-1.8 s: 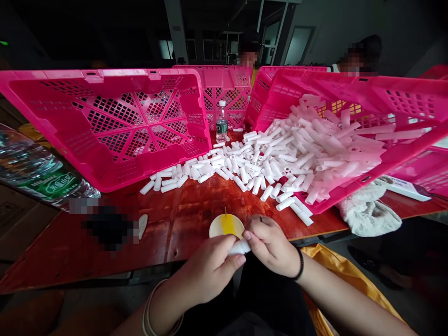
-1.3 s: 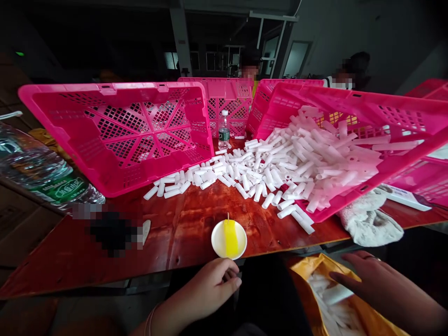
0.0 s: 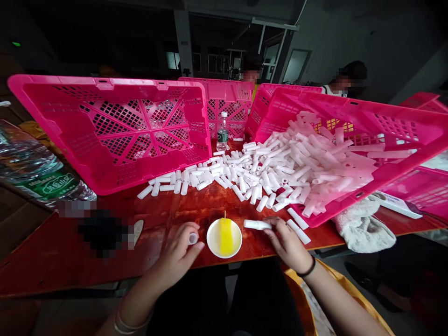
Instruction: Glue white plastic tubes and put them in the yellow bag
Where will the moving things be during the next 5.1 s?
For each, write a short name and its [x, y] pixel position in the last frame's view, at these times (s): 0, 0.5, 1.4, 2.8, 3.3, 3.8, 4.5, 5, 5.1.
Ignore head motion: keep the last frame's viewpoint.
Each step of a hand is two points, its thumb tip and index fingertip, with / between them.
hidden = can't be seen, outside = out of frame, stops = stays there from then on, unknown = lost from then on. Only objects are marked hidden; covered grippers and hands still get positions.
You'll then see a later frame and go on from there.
long white plastic tube: [258, 225] [233, 231] [232, 233] [237, 240] [352, 302] hidden hidden hidden hidden
short white plastic cap: [193, 238] [208, 235] [210, 239] [223, 242] [321, 287] hidden hidden hidden hidden
long white plastic tube: [299, 231] [299, 231] [299, 231] [299, 231] [299, 231] [292, 231] [233, 234] stops
short white plastic cap: hidden hidden hidden hidden hidden [146, 193] [187, 226] [205, 236] [209, 235]
left hand: [200, 241]/[200, 234] [222, 261]/[216, 225] [224, 262]/[216, 234] [225, 247]/[228, 242] [186, 209]/[182, 197] [147, 197]/[144, 197] [186, 230]/[190, 221] [219, 258]/[212, 230] [225, 265]/[217, 224]
right hand: [266, 229]/[261, 221] [240, 236]/[234, 227] [239, 236]/[236, 236] [242, 236]/[241, 242] [326, 282]/[329, 281] [291, 236]/[290, 231] [243, 238]/[233, 231] [242, 243]/[234, 237] [242, 243]/[235, 230]

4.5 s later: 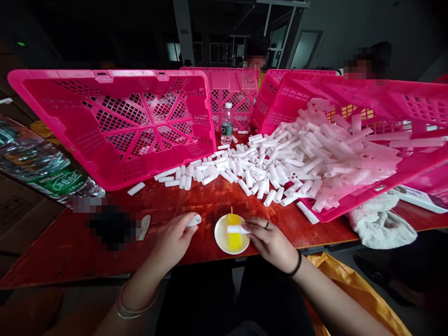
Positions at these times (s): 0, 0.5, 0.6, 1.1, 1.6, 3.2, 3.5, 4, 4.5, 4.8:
short white plastic cap: [193, 221] [211, 232] [216, 230] [215, 229] [215, 227] hidden hidden hidden hidden hidden
long white plastic tube: [308, 213] [308, 213] [308, 213] [308, 213] [308, 213] hidden [244, 221] [240, 225] [242, 236] [244, 237]
short white plastic cap: [137, 189] [137, 189] [137, 189] [137, 189] [137, 189] [159, 202] [200, 226] [213, 234] [216, 233] [216, 232]
left hand: [193, 225]/[196, 216] [226, 254]/[218, 225] [233, 260]/[223, 219] [231, 256]/[223, 220] [224, 248]/[222, 220] [165, 204]/[165, 200] [196, 227]/[202, 222] [231, 262]/[221, 224] [232, 259]/[226, 223] [231, 258]/[226, 223]
right hand: [251, 234]/[240, 227] [250, 239]/[242, 233] [250, 239]/[242, 226] [252, 237]/[243, 231] [252, 239]/[244, 238] unknown

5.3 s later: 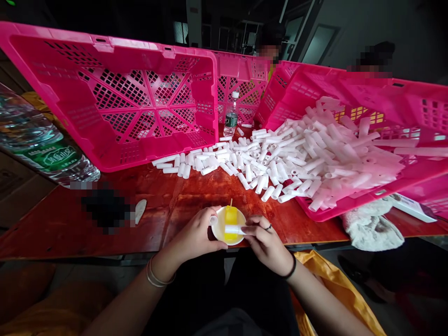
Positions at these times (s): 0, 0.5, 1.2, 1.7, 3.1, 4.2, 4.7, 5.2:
long white plastic tube: [238, 230] [239, 226] [267, 258] hidden hidden hidden hidden hidden
short white plastic cap: [214, 220] [209, 214] [251, 262] hidden hidden hidden hidden hidden
long white plastic tube: hidden hidden hidden hidden [239, 217] [237, 231] [237, 230] [245, 232]
short white plastic cap: hidden hidden hidden hidden [214, 218] [213, 221] [213, 219] [229, 232]
left hand: [224, 247]/[221, 214] [216, 226]/[215, 213] [263, 263]/[254, 279] [175, 172]/[178, 167] [224, 248]/[220, 218] [225, 247]/[220, 219] [223, 240]/[217, 216] [227, 235]/[231, 228]
right hand: [247, 236]/[241, 229] [250, 232]/[245, 228] [257, 237]/[261, 256] unknown

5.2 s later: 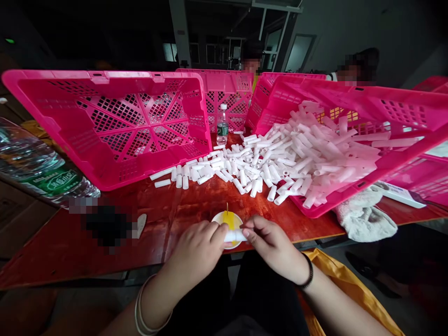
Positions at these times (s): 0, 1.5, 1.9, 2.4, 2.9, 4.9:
long white plastic tube: hidden [234, 216] [235, 222] [235, 230] [236, 236] hidden
short white plastic cap: [162, 183] [209, 225] [210, 228] [211, 230] [211, 230] hidden
left hand: [225, 240]/[228, 233] [226, 253]/[216, 217] [226, 253]/[219, 220] [227, 254]/[220, 224] [226, 254]/[220, 224] [174, 177]/[175, 171]
right hand: [245, 230]/[245, 238] [240, 219]/[231, 216] [242, 226]/[235, 224] [243, 234]/[237, 228] [243, 240]/[237, 236] unknown

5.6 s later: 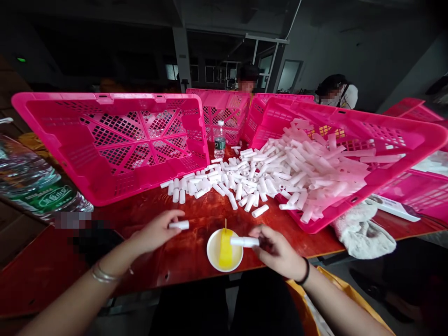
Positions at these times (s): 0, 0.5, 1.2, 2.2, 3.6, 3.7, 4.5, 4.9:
long white plastic tube: [244, 242] [234, 238] [233, 249] [233, 256] [319, 317] [331, 308] hidden hidden
short white plastic cap: [179, 225] [209, 253] [211, 252] [211, 253] [305, 323] [316, 318] hidden hidden
left hand: [177, 225]/[182, 214] [223, 282]/[214, 246] [226, 274]/[217, 243] [224, 276]/[215, 251] [205, 237]/[207, 223] [194, 218]/[195, 209] [191, 231]/[194, 228] [195, 229]/[194, 218]
right hand: [255, 245]/[250, 236] [241, 243]/[234, 238] [243, 255]/[233, 252] [241, 261]/[235, 258] [304, 300]/[306, 293] [310, 298]/[309, 283] [243, 240]/[236, 229] [239, 243]/[234, 236]

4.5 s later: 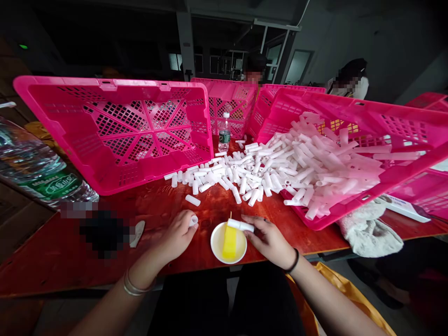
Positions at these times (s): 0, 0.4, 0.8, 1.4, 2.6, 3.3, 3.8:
long white plastic tube: [241, 226] [238, 232] [239, 239] [240, 249] [241, 247] [265, 254] [381, 326]
short white plastic cap: [193, 220] [192, 213] [216, 242] [215, 241] [212, 238] [236, 252] [347, 321]
left hand: [195, 222]/[198, 220] [199, 220]/[198, 210] [230, 281]/[221, 238] [226, 271]/[222, 234] [223, 255]/[217, 236] [236, 257]/[241, 246] outside
right hand: [247, 233]/[240, 222] [243, 235]/[238, 228] [245, 245]/[237, 237] [248, 257]/[239, 252] [249, 254]/[246, 250] [272, 261]/[269, 255] [373, 298]/[375, 325]

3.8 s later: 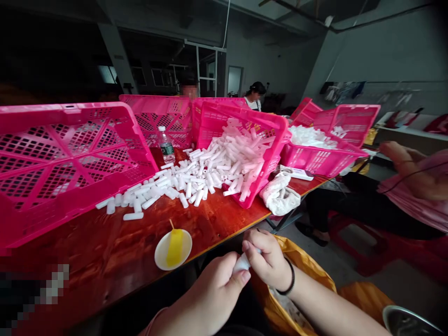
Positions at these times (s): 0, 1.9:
long white plastic tube: [248, 259] [245, 196]
short white plastic cap: [239, 267] [240, 210]
left hand: [246, 270]/[248, 278] [244, 212]/[243, 207]

